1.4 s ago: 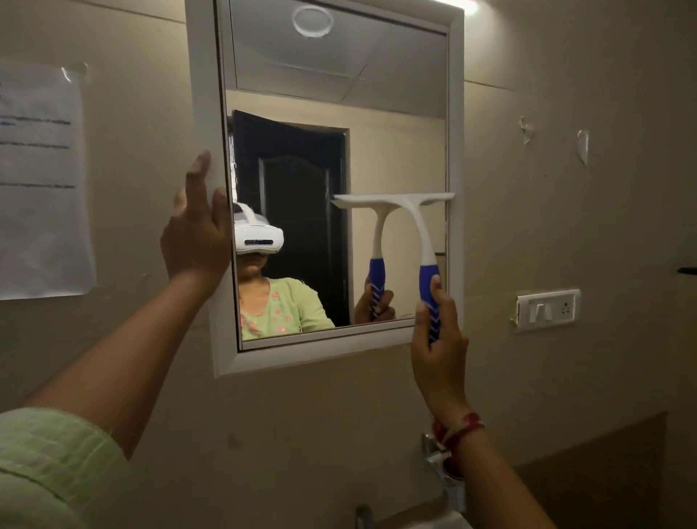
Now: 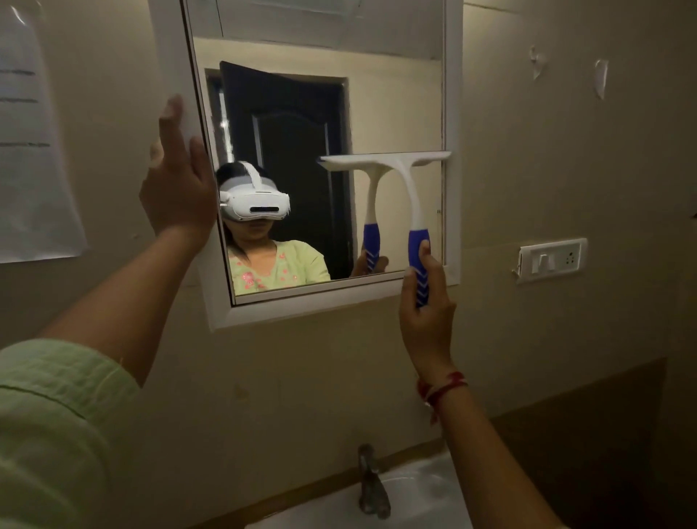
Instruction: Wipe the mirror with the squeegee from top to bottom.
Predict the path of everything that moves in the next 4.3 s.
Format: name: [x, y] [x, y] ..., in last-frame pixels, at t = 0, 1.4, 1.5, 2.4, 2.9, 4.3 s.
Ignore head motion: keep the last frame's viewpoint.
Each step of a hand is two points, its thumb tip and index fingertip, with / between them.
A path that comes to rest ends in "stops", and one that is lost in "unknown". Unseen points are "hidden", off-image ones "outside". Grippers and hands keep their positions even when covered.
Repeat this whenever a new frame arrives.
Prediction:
white squeegee with blue handle: [417, 216] [420, 285] [419, 268] [426, 322] [425, 330] [390, 170]
left hand: [192, 135]/[171, 99] [192, 142]/[177, 125] [192, 144]/[175, 129] [194, 143]/[175, 129] [192, 144]/[173, 127] [186, 139]/[169, 114]
right hand: [406, 272]/[425, 239] [412, 341]/[423, 315] [410, 323]/[419, 298] [416, 380]/[426, 351] [416, 384]/[428, 355] [386, 236]/[409, 199]

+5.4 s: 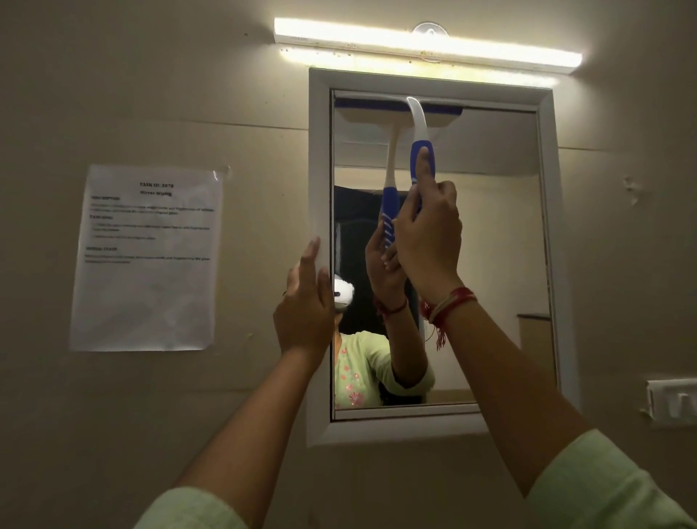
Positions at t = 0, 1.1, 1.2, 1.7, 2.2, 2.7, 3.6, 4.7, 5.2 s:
white squeegee with blue handle: [421, 140] [428, 174] [428, 182] [432, 232] [433, 270] [432, 331] [435, 458] [474, 404] [486, 197]
left hand: [324, 270]/[315, 242] [318, 271]/[314, 243] [318, 269]/[314, 241] [317, 270]/[313, 243] [314, 270]/[312, 243] [312, 270]/[309, 245] [310, 274]/[300, 250] [313, 268]/[310, 240] [314, 269]/[314, 242]
right hand: [408, 187]/[434, 144] [416, 222]/[440, 173] [415, 232]/[440, 182] [418, 286]/[445, 234] [420, 329]/[447, 275] [418, 401]/[448, 349] outside/[444, 492] [476, 494]/[493, 435] [486, 250]/[505, 214]

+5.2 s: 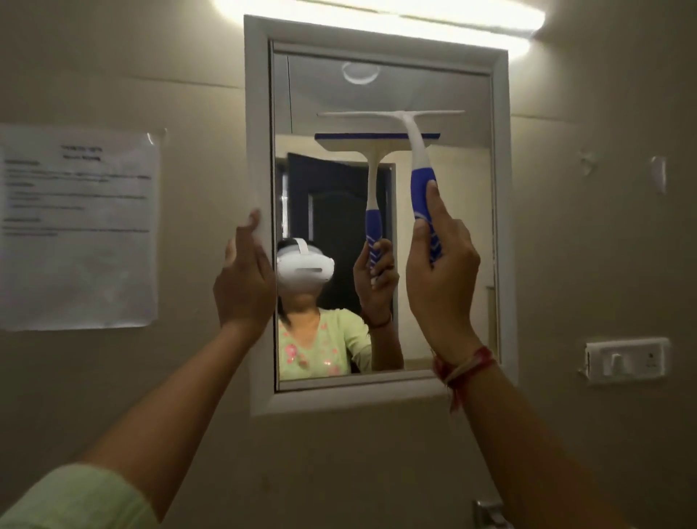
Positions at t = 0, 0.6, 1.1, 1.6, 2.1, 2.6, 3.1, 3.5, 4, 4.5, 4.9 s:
white squeegee with blue handle: [421, 164] [424, 110] [425, 119] [427, 176] [433, 240] [433, 300] [434, 368] [438, 412] [445, 448] [477, 395] [480, 204]
right hand: [420, 219]/[441, 182] [417, 154]/[439, 119] [412, 166]/[442, 125] [417, 230]/[444, 186] [422, 299]/[452, 258] [421, 365]/[447, 323] [423, 443]/[443, 395] [430, 491]/[452, 441] outside/[456, 480] [469, 474]/[485, 429] [484, 265]/[500, 225]

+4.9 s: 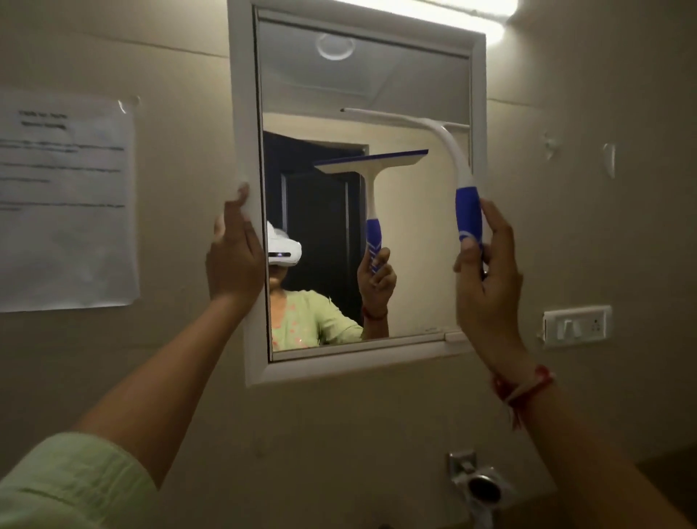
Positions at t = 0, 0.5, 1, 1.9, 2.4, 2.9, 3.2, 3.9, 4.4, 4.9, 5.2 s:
white squeegee with blue handle: [465, 181] [456, 109] [448, 97] [454, 132] [456, 189] [454, 236] [456, 266] [457, 325] [459, 361] [459, 394] [461, 407]
right hand: [467, 237]/[482, 201] [456, 155]/[470, 120] [443, 137]/[463, 100] [450, 174]/[473, 135] [453, 236]/[474, 196] [450, 290]/[474, 250] [448, 323]/[468, 282] [449, 383]/[468, 346] [451, 419]/[470, 380] [455, 463]/[472, 416] [458, 477]/[471, 426]

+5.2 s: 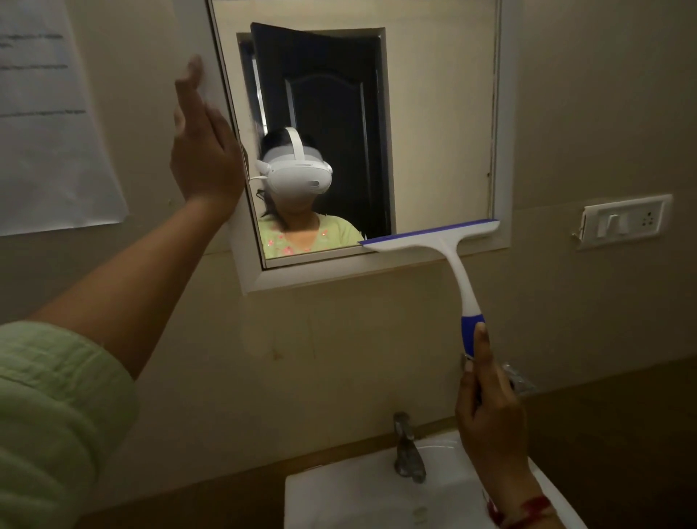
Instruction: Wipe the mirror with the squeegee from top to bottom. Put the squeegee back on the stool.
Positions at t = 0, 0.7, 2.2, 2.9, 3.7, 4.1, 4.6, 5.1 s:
white squeegee with blue handle: [469, 303] [461, 258] [500, 415] outside outside outside outside outside
left hand: [208, 107]/[195, 72] [205, 103]/[194, 62] [300, 511]/[264, 477] outside outside outside outside outside
right hand: [461, 369]/[479, 322] [466, 332]/[477, 290] [569, 461]/[530, 420] outside outside outside outside outside

